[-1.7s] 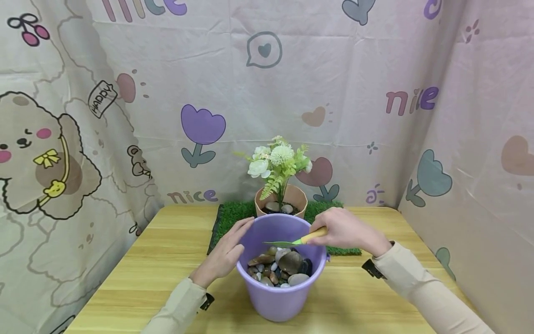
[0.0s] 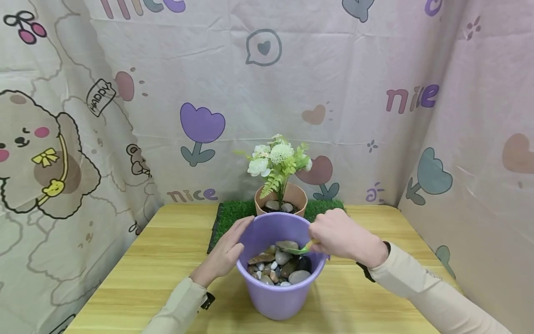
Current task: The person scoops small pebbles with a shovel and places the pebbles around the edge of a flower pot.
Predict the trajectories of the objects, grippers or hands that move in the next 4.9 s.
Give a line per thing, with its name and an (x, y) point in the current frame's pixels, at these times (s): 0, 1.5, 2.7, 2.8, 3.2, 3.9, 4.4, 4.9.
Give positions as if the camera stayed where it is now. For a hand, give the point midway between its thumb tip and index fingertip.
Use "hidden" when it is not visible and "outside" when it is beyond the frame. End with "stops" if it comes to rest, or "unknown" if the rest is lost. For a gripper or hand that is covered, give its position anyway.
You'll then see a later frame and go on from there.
green shovel with yellow handle: (303, 250) (292, 238) (293, 235) (292, 233) (297, 230) (305, 210) (301, 206) (295, 208)
large gray-brown pebble: (287, 245) (270, 234) (267, 228) (267, 228) (271, 223) (279, 202) (278, 201) (273, 206)
right hand: (312, 252) (297, 241) (299, 239) (300, 238) (306, 235) (311, 213) (306, 209) (297, 210)

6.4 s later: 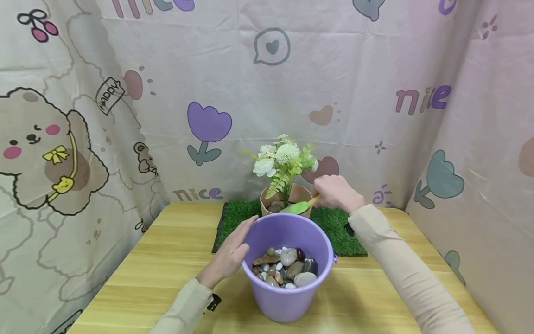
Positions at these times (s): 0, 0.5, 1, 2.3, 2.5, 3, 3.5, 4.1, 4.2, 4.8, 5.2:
green shovel with yellow handle: (307, 205) (308, 204) (308, 209) (304, 243) (307, 250) (311, 257) (308, 255) (301, 249) (300, 248) (297, 243) (295, 242)
pale gray oval pebble: (289, 256) (289, 256) (289, 256) (289, 256) (289, 256) (289, 256) (287, 255) (280, 249) (280, 249) (274, 242) (269, 242)
right hand: (310, 205) (314, 207) (315, 213) (314, 243) (316, 249) (319, 254) (315, 254) (306, 251) (303, 250) (299, 245) (298, 244)

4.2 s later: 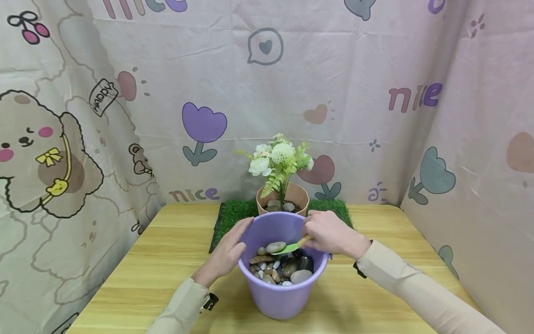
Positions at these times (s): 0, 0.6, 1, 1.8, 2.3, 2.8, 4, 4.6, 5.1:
green shovel with yellow handle: (296, 246) (293, 241) (291, 240) (293, 234) (293, 233) (302, 228) (316, 203) (314, 202) (312, 207)
pale gray oval pebble: (276, 247) (270, 241) (265, 241) (263, 229) (266, 226) (275, 219) (297, 194) hidden hidden
right hand: (299, 247) (295, 243) (294, 242) (297, 237) (297, 236) (308, 232) (316, 206) (315, 205) (314, 210)

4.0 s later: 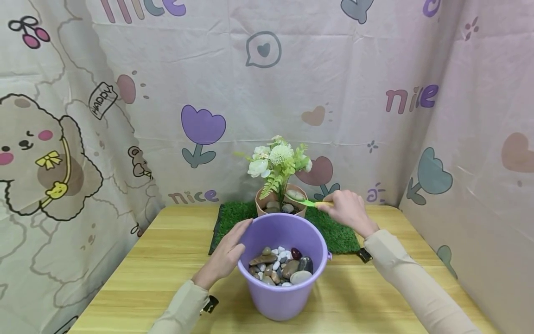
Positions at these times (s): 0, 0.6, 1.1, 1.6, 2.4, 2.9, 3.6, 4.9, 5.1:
green shovel with yellow handle: (315, 204) (313, 203) (310, 208) (304, 220) (298, 246) (291, 257) (287, 247) (286, 238) (288, 238)
long flat brown stone: (263, 259) (263, 259) (263, 259) (263, 259) (263, 259) (263, 259) (261, 254) (256, 240) (257, 239)
small round olive pebble: (266, 250) (266, 250) (266, 250) (266, 250) (266, 250) (266, 250) (260, 248) (251, 233) (251, 231)
right hand: (315, 207) (314, 206) (313, 211) (311, 225) (304, 249) (295, 258) (290, 248) (289, 239) (292, 239)

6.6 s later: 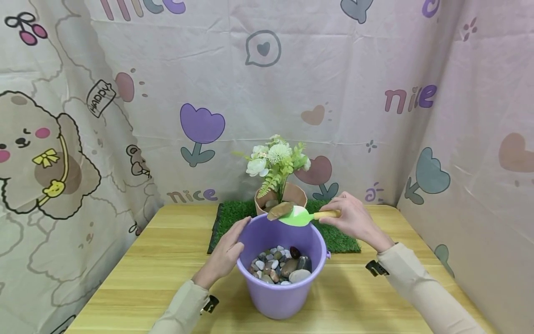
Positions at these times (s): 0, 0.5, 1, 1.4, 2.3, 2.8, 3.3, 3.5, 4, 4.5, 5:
green shovel with yellow handle: (310, 217) (312, 216) (312, 207) (308, 204) (297, 205) (296, 205) (298, 201) (299, 199) (303, 202) (303, 206) (302, 217)
long flat brown stone: (280, 211) (283, 209) (285, 199) (283, 199) (276, 208) hidden hidden hidden hidden hidden hidden
right hand: (315, 219) (318, 218) (318, 210) (312, 207) (299, 206) (297, 204) (301, 200) (302, 199) (309, 204) (310, 209) (308, 220)

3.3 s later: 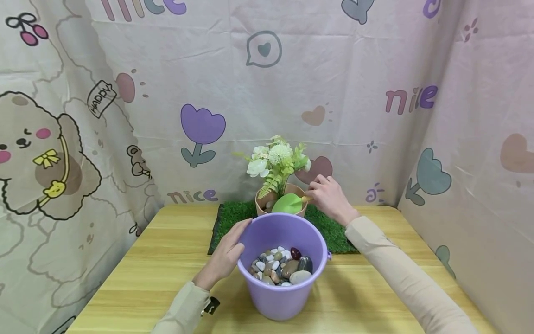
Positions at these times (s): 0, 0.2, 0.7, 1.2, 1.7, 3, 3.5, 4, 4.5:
green shovel with yellow handle: (299, 201) (300, 199) (304, 203) (304, 207) (303, 218) (304, 247) (309, 258) (310, 264) (304, 267)
right hand: (302, 200) (303, 199) (310, 205) (310, 210) (309, 221) (309, 236) (309, 241) (307, 254) (301, 258)

